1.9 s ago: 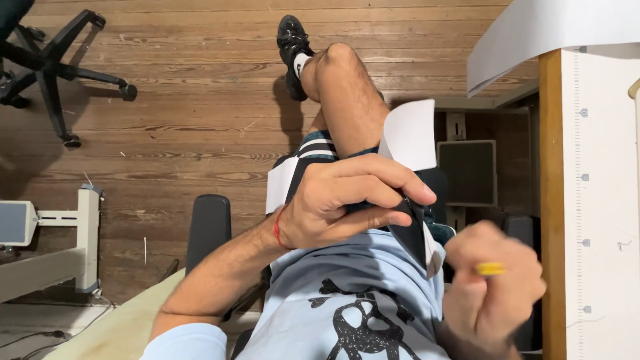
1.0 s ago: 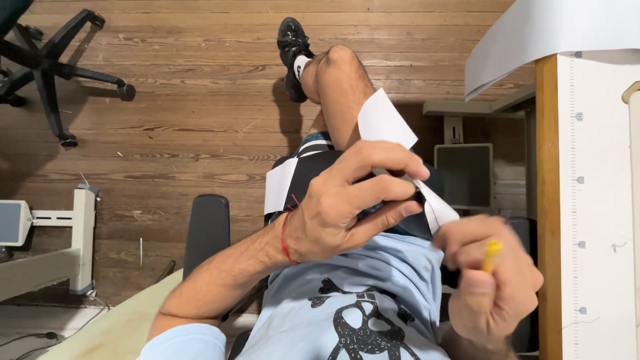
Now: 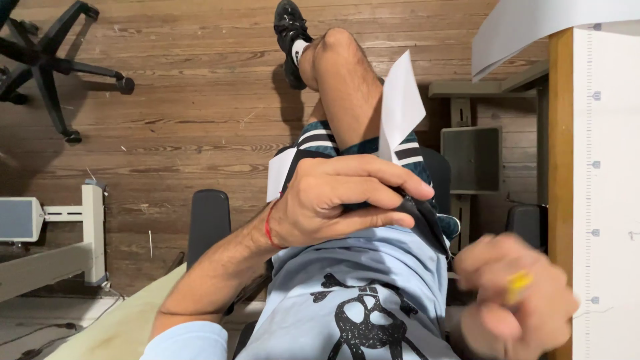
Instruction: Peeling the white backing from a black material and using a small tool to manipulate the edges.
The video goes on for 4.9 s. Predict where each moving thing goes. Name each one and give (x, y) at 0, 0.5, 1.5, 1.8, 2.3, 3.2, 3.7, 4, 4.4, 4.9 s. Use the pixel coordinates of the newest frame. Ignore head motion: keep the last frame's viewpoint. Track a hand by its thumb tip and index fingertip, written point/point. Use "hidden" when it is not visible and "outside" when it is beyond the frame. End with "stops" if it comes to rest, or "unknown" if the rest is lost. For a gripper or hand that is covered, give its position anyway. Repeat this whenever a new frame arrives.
black and white fabric piece: (422, 216) (419, 210) (408, 205) (426, 212) (412, 224) (400, 224) (412, 214) (411, 215) (406, 221) (402, 230)
yellow seam ripper: (517, 285) (441, 246) (429, 229) (493, 226) (548, 168) (480, 130) (567, 172) (446, 253) (432, 244) (435, 246)
left hand: (410, 227)/(407, 210) (409, 227)/(402, 215) (404, 229)/(393, 223) (419, 238)/(416, 225) (416, 207)/(413, 198) (410, 204)/(406, 193) (403, 201)/(397, 194) (402, 205)/(396, 198) (402, 212)/(399, 203) (403, 216)/(395, 211)
right hand: (492, 322)/(507, 309) (463, 257)/(436, 271) (451, 244)/(428, 261) (477, 248)/(461, 257) (428, 194)/(492, 195) (431, 183)/(452, 159) (476, 168)/(512, 187) (443, 265)/(448, 290) (436, 253)/(461, 284) (435, 253)/(462, 285)

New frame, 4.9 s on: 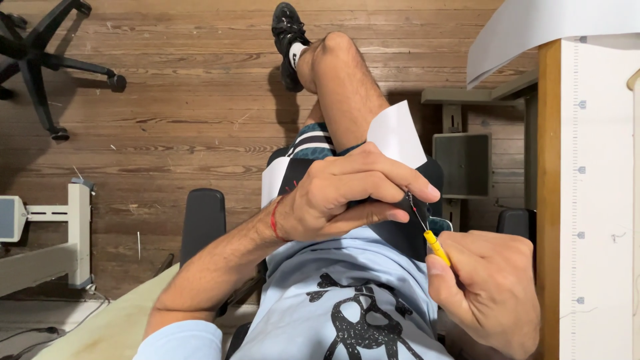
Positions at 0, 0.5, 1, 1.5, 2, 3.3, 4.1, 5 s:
black and white fabric piece: (405, 228) (392, 231) (390, 229) (393, 229) (389, 226) (407, 225) (405, 190) (398, 188)
yellow seam ripper: (435, 245) (424, 235) (425, 243) (425, 239) (416, 222) (525, 147) (431, 254) (424, 223)
left hand: (405, 215)/(398, 210) (401, 212)/(396, 205) (397, 209)/(395, 202) (403, 211)/(406, 202) (400, 205)/(401, 198) (416, 205)/(414, 202) (410, 201)/(388, 207) (407, 203)/(385, 209)
right hand: (435, 252)/(461, 283) (425, 246)/(444, 276) (431, 256)/(405, 263) (429, 251)/(408, 257) (417, 237)/(426, 257) (439, 184)/(482, 175) (432, 259)/(445, 285) (429, 236)/(442, 267)

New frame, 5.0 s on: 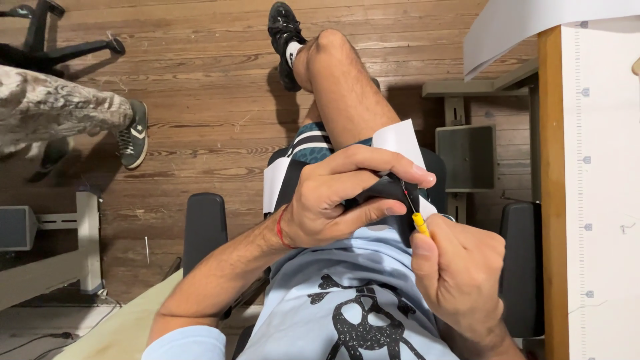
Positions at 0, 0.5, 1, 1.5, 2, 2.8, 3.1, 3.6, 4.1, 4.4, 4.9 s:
black and white fabric piece: (390, 190) (387, 191) (394, 195) (397, 193) (396, 222) (399, 187) (408, 232) (396, 208) (393, 209) (381, 204) (385, 242)
yellow seam ripper: (420, 223) (413, 211) (428, 199) (535, 162) (467, 127) (519, 191) (503, 152) (450, 327) (471, 205) (480, 176) (436, 153)
left hand: (399, 205)/(379, 211) (399, 204)/(409, 199) (408, 209)/(415, 196) (409, 210)/(396, 202) (402, 203)/(401, 202) (402, 203)/(397, 195) (397, 240)/(379, 231) (396, 221)/(373, 218) (390, 224)/(374, 207) (392, 221)/(365, 216) (375, 242)/(362, 238)
right hand: (425, 237)/(441, 267) (421, 228)/(416, 249) (434, 218)/(417, 239) (420, 189)/(478, 187) (420, 180)/(449, 167) (418, 206)/(480, 216) (425, 221)/(472, 198) (434, 317)/(428, 300) (429, 234)/(446, 230) (398, 210)/(455, 207) (387, 220)/(421, 198)

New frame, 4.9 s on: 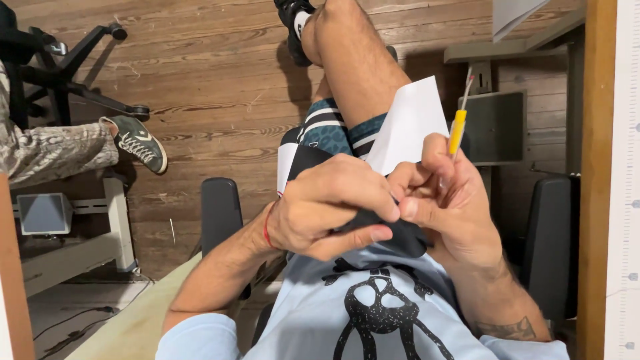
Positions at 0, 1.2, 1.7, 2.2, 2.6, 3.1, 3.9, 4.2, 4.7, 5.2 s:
black and white fabric piece: (398, 230) (380, 194) (367, 203) (363, 203) (362, 203) (371, 204) (378, 191) (375, 176) (362, 168) (362, 168)
yellow seam ripper: (457, 130) (462, 136) (424, 255) (415, 251) (411, 245) (416, 224) (442, 136) (466, 125) (415, 210) (413, 203)
left hand: (386, 232)/(373, 226) (377, 206)/(397, 191) (367, 218)/(371, 211) (362, 216)/(346, 217) (364, 217)/(337, 218) (375, 218)/(375, 211) (382, 206)/(391, 194) (382, 189)/(381, 179) (373, 180)/(376, 167) (372, 181)/(376, 171)
right hand: (400, 206)/(439, 180) (399, 195)/(444, 175) (429, 261)/(427, 274) (414, 251)/(438, 275) (410, 247)/(439, 269) (412, 234)/(426, 247) (399, 195)/(436, 178) (394, 180)/(447, 163) (415, 216)/(444, 238) (412, 206)/(442, 228)

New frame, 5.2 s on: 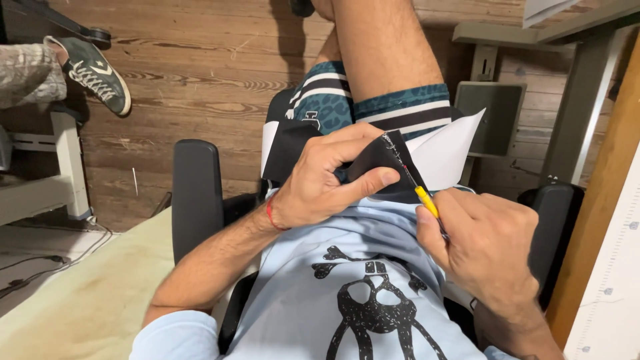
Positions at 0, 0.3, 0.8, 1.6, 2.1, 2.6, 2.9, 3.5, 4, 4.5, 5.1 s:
black and white fabric piece: (383, 157) (392, 166) (391, 173) (384, 157) (378, 154) (375, 154) (380, 161) (388, 157) (381, 156) (369, 151) (370, 152)
yellow seam ripper: (426, 200) (422, 187) (505, 151) (501, 181) (429, 208) (418, 195) (456, 180) (521, 130) (513, 119) (425, 205) (425, 198)
left hand: (394, 174)/(397, 163) (402, 188)/(406, 167) (411, 196)/(403, 176) (397, 177)/(393, 168) (394, 173)/(392, 164) (392, 176)/(390, 168) (396, 183)/(392, 169) (404, 183)/(409, 166) (402, 180)/(394, 162) (393, 173)/(389, 151) (394, 176)/(388, 154)
right hand: (426, 204)/(452, 231) (416, 196)/(442, 215) (409, 187)/(468, 180) (476, 190)/(467, 199) (435, 211)/(459, 249) (421, 202)/(441, 229) (453, 194)/(440, 205) (418, 164)/(479, 168) (414, 159)/(472, 156) (429, 208)/(451, 241) (427, 204)/(445, 233)

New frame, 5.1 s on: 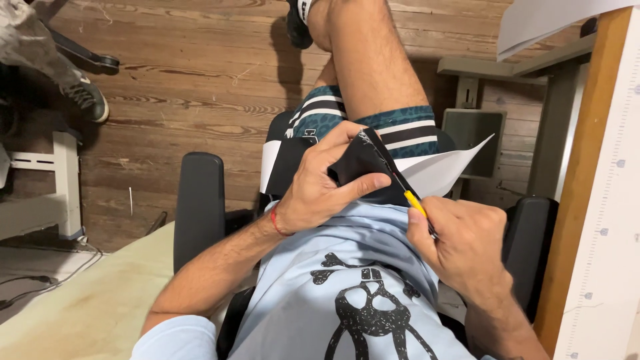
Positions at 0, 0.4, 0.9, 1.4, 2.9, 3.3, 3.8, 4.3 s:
black and white fabric piece: (364, 158) (369, 170) (380, 174) (367, 164) (355, 155) (364, 161) (374, 169) (358, 157)
yellow seam ripper: (414, 202) (406, 189) (488, 153) (472, 129) (406, 190) (469, 172) (492, 138) (486, 137)
left hand: (386, 179)/(380, 160) (392, 191)/(390, 171) (405, 203)/(391, 190) (391, 185)/(380, 172) (386, 172)/(384, 156) (390, 177)/(386, 162) (396, 194)/(392, 179) (382, 182)/(370, 171)
right hand: (416, 206)/(433, 234) (406, 200)/(422, 215) (410, 188)/(468, 190) (399, 174)/(451, 169) (408, 197)/(427, 219) (403, 196)/(442, 189) (408, 181)/(460, 174) (400, 182)/(456, 169)

